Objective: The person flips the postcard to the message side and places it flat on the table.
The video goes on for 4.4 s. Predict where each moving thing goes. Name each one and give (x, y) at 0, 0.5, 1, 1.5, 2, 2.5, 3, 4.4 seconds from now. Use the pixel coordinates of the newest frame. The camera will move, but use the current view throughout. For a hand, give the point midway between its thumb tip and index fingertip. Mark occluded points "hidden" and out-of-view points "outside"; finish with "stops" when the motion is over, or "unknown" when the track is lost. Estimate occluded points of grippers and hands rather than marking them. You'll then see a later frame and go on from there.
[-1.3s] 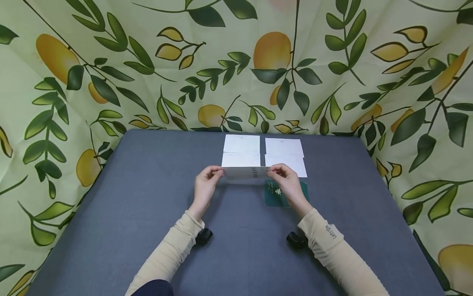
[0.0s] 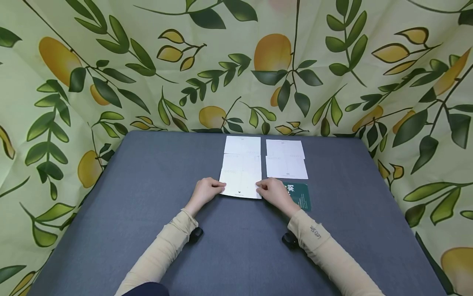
white-backed postcard with green front: (290, 195) (290, 195) (290, 195) (290, 195) (290, 195) (287, 195) (287, 196) (291, 180)
left hand: (226, 188) (225, 192) (225, 192) (240, 190) (268, 188) (266, 182) (264, 181) (267, 174)
right hand: (259, 189) (257, 191) (258, 190) (260, 185) (290, 182) (309, 185) (311, 190) (319, 179)

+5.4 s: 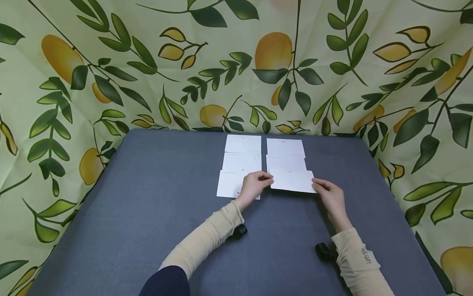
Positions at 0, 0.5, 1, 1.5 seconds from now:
white-backed postcard with green front: (293, 181) (290, 186) (291, 188) (291, 191)
left hand: (277, 181) (277, 189) (278, 193) (274, 197)
right hand: (316, 183) (312, 191) (314, 194) (313, 195)

